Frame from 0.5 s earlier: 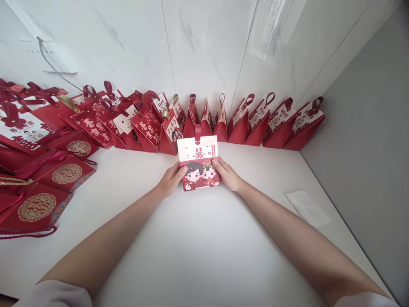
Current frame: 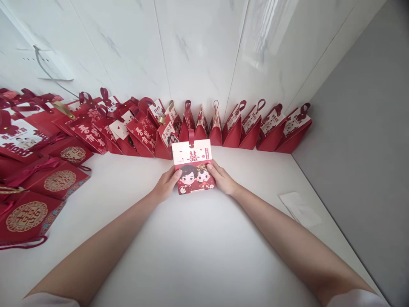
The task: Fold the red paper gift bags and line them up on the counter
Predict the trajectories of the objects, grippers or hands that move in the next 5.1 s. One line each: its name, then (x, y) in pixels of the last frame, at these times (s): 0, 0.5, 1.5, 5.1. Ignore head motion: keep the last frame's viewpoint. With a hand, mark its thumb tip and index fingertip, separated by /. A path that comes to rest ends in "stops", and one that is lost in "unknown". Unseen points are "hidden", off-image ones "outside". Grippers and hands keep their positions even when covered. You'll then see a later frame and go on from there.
red gift bag with cartoon couple and white top: (194, 167) (194, 167) (195, 167) (190, 180)
left hand: (180, 171)/(186, 165) (181, 170)/(187, 165) (181, 170)/(187, 165) (182, 175)/(188, 157)
right hand: (206, 166)/(199, 164) (276, 112)/(282, 106) (268, 136)/(284, 131) (199, 194)/(196, 165)

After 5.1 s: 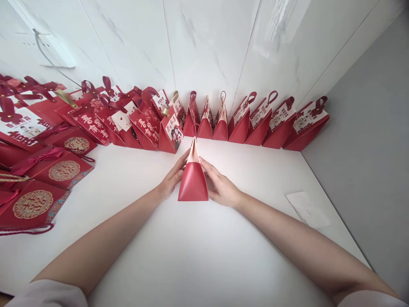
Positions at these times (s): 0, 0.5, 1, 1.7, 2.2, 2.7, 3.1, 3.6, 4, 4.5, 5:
red gift bag with cartoon couple and white top: (193, 175) (194, 170) (204, 174) (206, 181) (207, 181) (205, 180) (206, 180) (206, 183) (201, 195) (203, 199) (203, 201)
left hand: (185, 169)/(192, 151) (186, 169)/(186, 161) (200, 184)/(199, 169) (201, 188)/(201, 172) (201, 189)/(201, 172) (203, 189)/(201, 171) (203, 189)/(201, 171) (201, 183)/(200, 165) (202, 173)/(198, 178) (199, 182)/(198, 182) (203, 187)/(193, 188)
right hand: (202, 189)/(200, 159) (211, 170)/(205, 166) (227, 156)/(226, 135) (233, 176)/(229, 166) (236, 174)/(230, 167) (220, 165)/(208, 160) (220, 166)/(206, 163) (220, 168)/(215, 148) (212, 177)/(209, 163) (209, 184)/(208, 176) (211, 185)/(211, 185)

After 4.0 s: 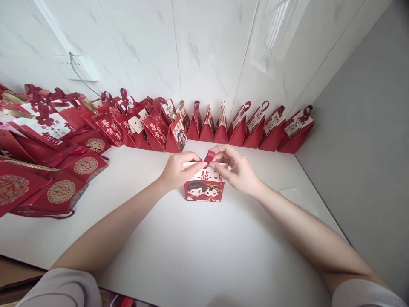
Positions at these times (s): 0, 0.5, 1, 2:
left hand: (205, 163)/(201, 168) (203, 171)/(202, 172) (206, 175)/(198, 176) (207, 174)/(209, 171)
right hand: (213, 165)/(211, 155) (210, 172)/(210, 166) (212, 172)/(212, 173) (211, 172)/(212, 171)

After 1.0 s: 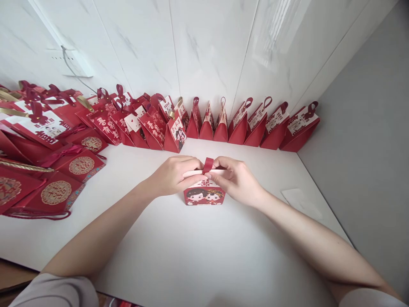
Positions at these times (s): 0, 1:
left hand: (203, 177)/(195, 178) (205, 176)/(207, 173)

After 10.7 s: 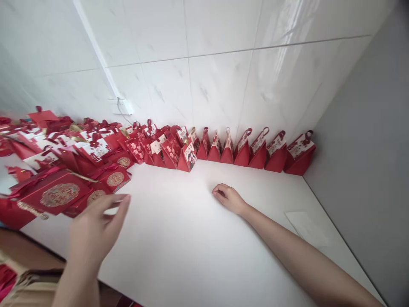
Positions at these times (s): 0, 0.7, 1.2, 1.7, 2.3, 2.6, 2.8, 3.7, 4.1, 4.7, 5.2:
red gift bag with window and white wedding card: (300, 156) (298, 152) (313, 145) (211, 184) (211, 187) (210, 185) (211, 182) (226, 170) (220, 175) stops
left hand: (139, 192)/(137, 190) (206, 183)/(209, 180) (208, 183)/(210, 179) (204, 189)/(215, 182) (205, 181)/(213, 179) (203, 178)/(209, 177) (191, 170)/(196, 159) (213, 184)/(212, 169) (202, 174)/(200, 165) (198, 177)/(207, 171) (197, 173)/(208, 171)
right hand: (216, 193)/(213, 195) (305, 142)/(300, 143) (321, 141)/(316, 136) (210, 207)/(210, 179) (218, 196)/(232, 169) (218, 195)/(226, 170) (217, 195)/(225, 171) (237, 175)/(232, 172) (234, 176)/(223, 180) (218, 193)/(214, 185) (221, 194)/(216, 186)

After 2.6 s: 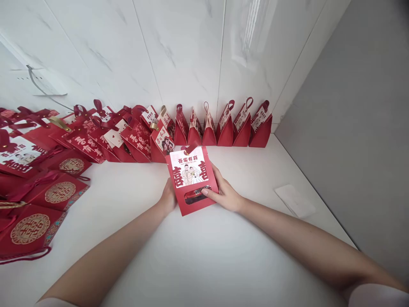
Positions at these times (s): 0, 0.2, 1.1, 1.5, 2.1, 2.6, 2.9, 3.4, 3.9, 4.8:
red gift bag with window and white wedding card: (192, 180) (192, 178) (209, 159) (202, 165) (204, 167) (206, 166) (208, 166) (208, 166) (205, 167) (195, 175)
left hand: (182, 174)/(190, 169) (163, 169)/(169, 152) (195, 178)/(192, 160) (181, 169)/(177, 156) (175, 174)/(186, 163) (174, 169)/(187, 162) (178, 169)/(190, 166) (197, 183)/(190, 164) (198, 183)/(195, 166) (188, 175)/(183, 156)
right hand: (203, 192)/(208, 159) (202, 191)/(207, 160) (222, 163)/(215, 159) (219, 164)/(207, 170) (203, 190)/(196, 180) (206, 190)/(200, 180) (208, 191)/(204, 180) (225, 168)/(219, 159) (218, 167)/(212, 156) (209, 178)/(203, 166)

